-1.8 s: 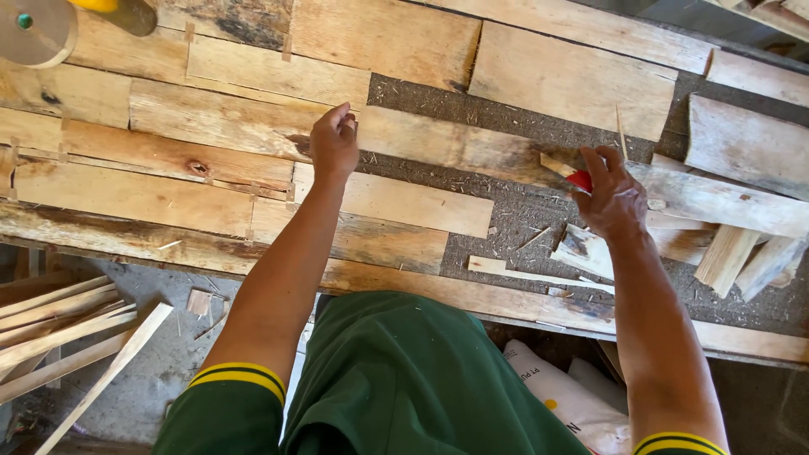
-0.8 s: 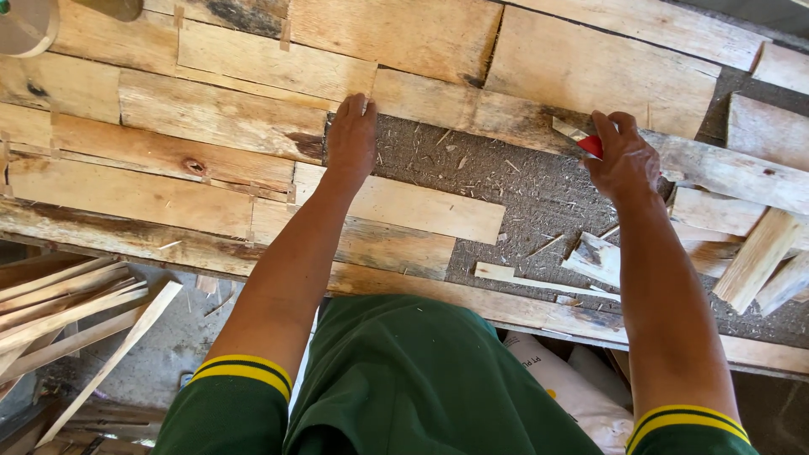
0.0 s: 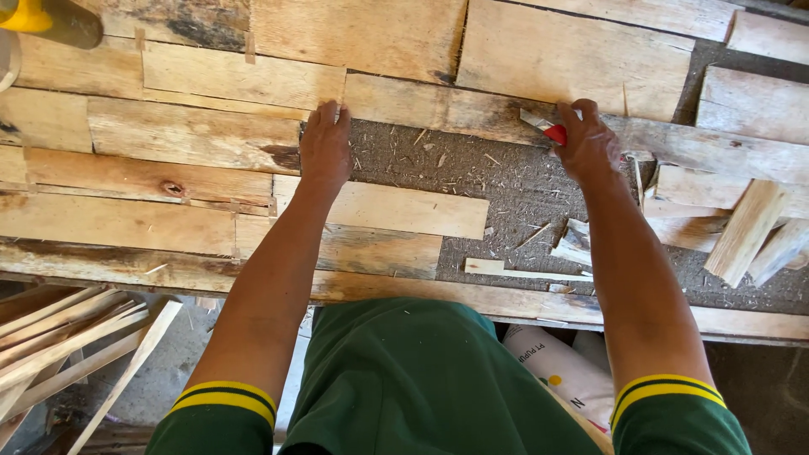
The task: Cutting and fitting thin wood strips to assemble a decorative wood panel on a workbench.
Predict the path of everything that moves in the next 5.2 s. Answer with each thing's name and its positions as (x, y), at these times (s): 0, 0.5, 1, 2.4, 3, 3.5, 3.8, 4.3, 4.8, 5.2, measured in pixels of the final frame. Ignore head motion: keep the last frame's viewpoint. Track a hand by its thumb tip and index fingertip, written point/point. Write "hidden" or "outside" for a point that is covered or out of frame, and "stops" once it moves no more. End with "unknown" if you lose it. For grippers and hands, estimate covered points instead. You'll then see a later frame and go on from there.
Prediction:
red utility knife: (552, 131) (551, 130) (553, 128) (554, 127) (554, 126) (560, 131) (587, 156) (556, 144) stops
pale wood strip with dark stain: (512, 119) (509, 117) (510, 117) (512, 116) (511, 118) (520, 117) (533, 120) (538, 128) stops
left hand: (339, 145)/(340, 105) (338, 145)/(343, 107) (338, 149)/(342, 104) (344, 150)/(341, 102) (450, 167)/(460, 137) (488, 162)/(502, 134) (497, 160)/(514, 130) (502, 161)/(529, 133) (501, 163)/(524, 149) (499, 164)/(527, 144)
right hand: (551, 154)/(561, 106) (550, 152)/(562, 106) (549, 153)/(563, 104) (546, 153)/(562, 103) (551, 155)/(565, 105) (555, 156)/(571, 102) (576, 171)/(591, 150) (551, 178)/(570, 140) (545, 180)/(560, 146) (539, 183)/(562, 143)

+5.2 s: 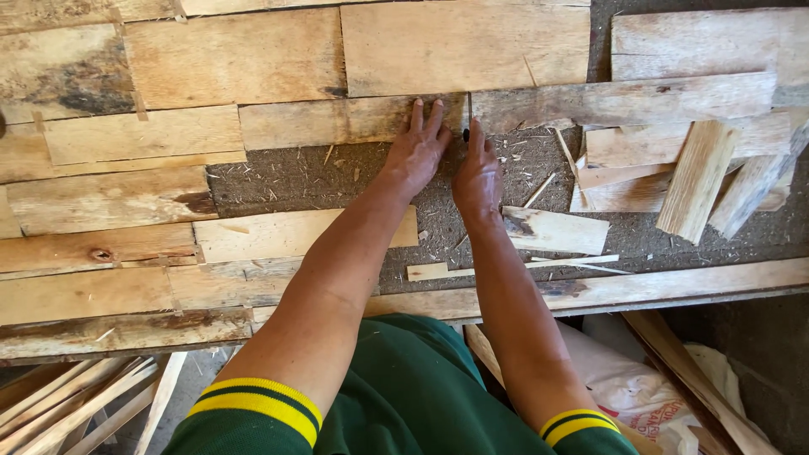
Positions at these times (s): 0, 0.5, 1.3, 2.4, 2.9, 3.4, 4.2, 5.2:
red utility knife: (470, 123) (467, 121) (466, 134) (466, 159) (466, 172) (468, 125) (466, 130) (478, 165)
left hand: (420, 153)/(446, 126) (415, 151)/(457, 124) (408, 154)/(459, 123) (428, 166)/(464, 134) (419, 167)/(464, 137) (418, 174)/(462, 137) (413, 162)/(459, 138) (414, 165)/(460, 136)
right hand: (466, 164)/(477, 119) (463, 164)/(475, 118) (470, 173)/(471, 130) (474, 192)/(472, 156) (477, 202)/(473, 168) (471, 157)/(476, 122) (475, 161)/(473, 126) (478, 188)/(480, 159)

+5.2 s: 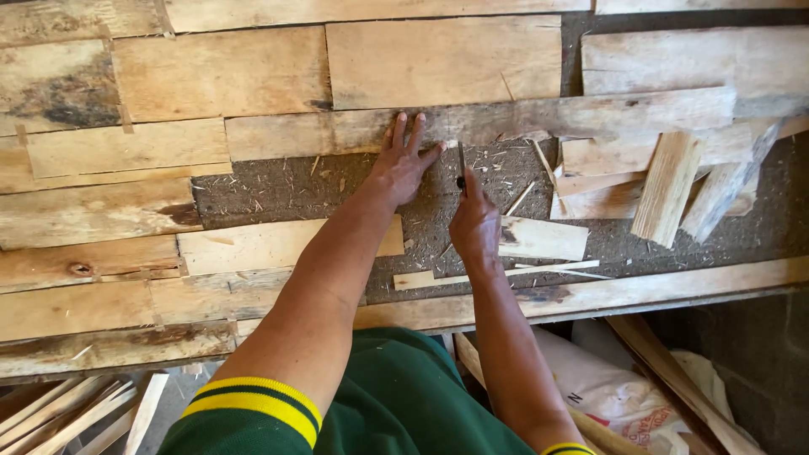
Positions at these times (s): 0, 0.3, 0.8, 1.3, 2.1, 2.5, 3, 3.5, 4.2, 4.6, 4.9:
red utility knife: (463, 172) (453, 135) (453, 134) (452, 130) (452, 167) (463, 172) (453, 143) (452, 154) (517, 179) (563, 139) (594, 131)
pale wood strip with dark stain: (442, 125) (439, 124) (438, 123) (439, 123) (438, 126) (442, 125) (440, 127) (440, 124) (443, 122) (443, 124) (347, 131)
right hand: (464, 195)/(464, 166) (459, 161)/(460, 131) (459, 160)/(462, 130) (461, 161)/(459, 122) (464, 192)/(459, 164) (473, 193)/(467, 170) (458, 169)/(461, 137) (465, 181)/(460, 147) (498, 190)/(505, 175) (550, 135)/(564, 124) (560, 125)/(576, 121)

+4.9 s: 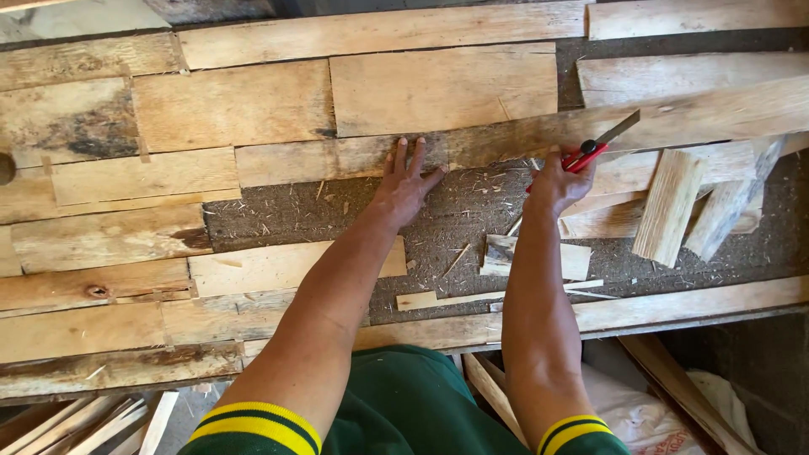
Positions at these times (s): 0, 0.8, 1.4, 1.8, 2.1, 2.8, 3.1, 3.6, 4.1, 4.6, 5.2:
red utility knife: (589, 153) (632, 209) (509, 197) (514, 211) stops
pale wood strip with dark stain: (344, 158) (338, 155) (330, 151) (327, 149) (339, 147) (395, 74) (440, 92) (327, 184) (339, 162) (326, 143) (320, 144)
greyish wood strip offcut: (638, 124) (652, 184) (639, 173) stops
left hand: (405, 193)/(446, 167) (406, 188)/(444, 165) (332, 189)/(323, 168) (307, 202)/(275, 176) (309, 206)/(277, 177) (393, 252)/(403, 219) (353, 197)/(362, 172) (255, 193)/(258, 186) (214, 169)/(219, 154) (225, 179)/(227, 157) (228, 179)/(229, 158)
right hand: (553, 148)/(568, 145) (619, 211)/(634, 209) (494, 201)/(521, 192) (439, 150)/(441, 138) (452, 146)/(455, 138) (470, 186)/(475, 173) (375, 221)/(371, 207) (329, 238)/(330, 208) (386, 173)/(380, 175) (373, 153)/(372, 156) (365, 159)/(366, 163)

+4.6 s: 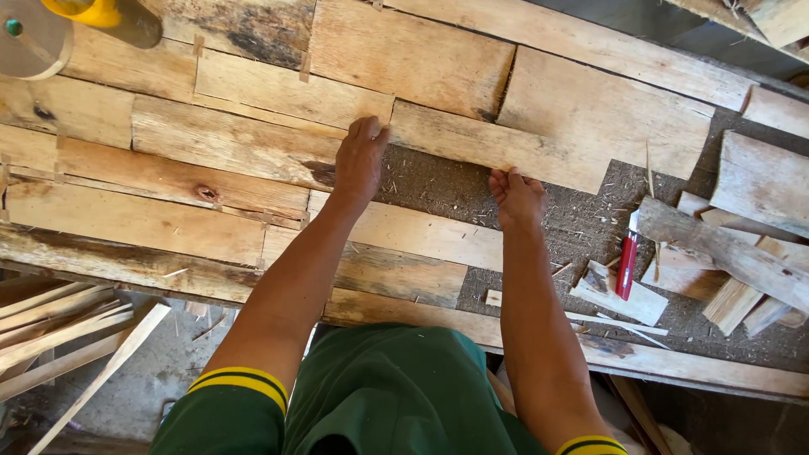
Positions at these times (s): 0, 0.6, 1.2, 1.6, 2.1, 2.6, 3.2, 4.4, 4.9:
pale wood strip with dark stain: (498, 148) (489, 147) (485, 146) (488, 145) (487, 145) (489, 144) (484, 144) (493, 141) (479, 142)
left hand: (374, 150)/(386, 129) (376, 150)/(385, 130) (382, 145)/(384, 137) (383, 149)/(384, 135) (384, 141)/(386, 136) (385, 142)/(387, 136) (384, 144)/(387, 135) (385, 144)/(386, 131) (422, 211)/(409, 176)
right hand: (515, 167)/(510, 170) (506, 170)/(503, 174) (504, 169)/(502, 177) (557, 190)/(590, 186) (556, 191)/(580, 183) (558, 193)/(591, 180) (486, 155)/(502, 115) (554, 172)/(598, 158) (576, 207)/(616, 197)

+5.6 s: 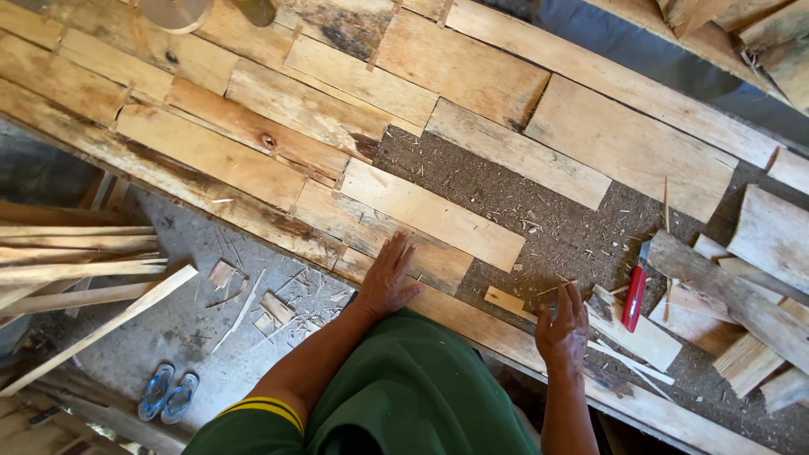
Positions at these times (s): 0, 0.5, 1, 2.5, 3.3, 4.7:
red utility knife: (636, 291) (636, 291) (636, 291) (469, 287) (412, 281) (406, 255)
tall yellow cup: (255, 10) (255, 10) (255, 10) (255, 10) hidden (273, 75)
left hand: (424, 288)/(413, 243) (363, 235)/(350, 208) (342, 268)/(333, 263) (223, 11)/outside unknown
right hand: (545, 305)/(564, 284) (545, 321)/(553, 305) (497, 325)/(506, 316) (468, 292)/(480, 298) (409, 292)/(424, 295) (404, 269)/(421, 268)

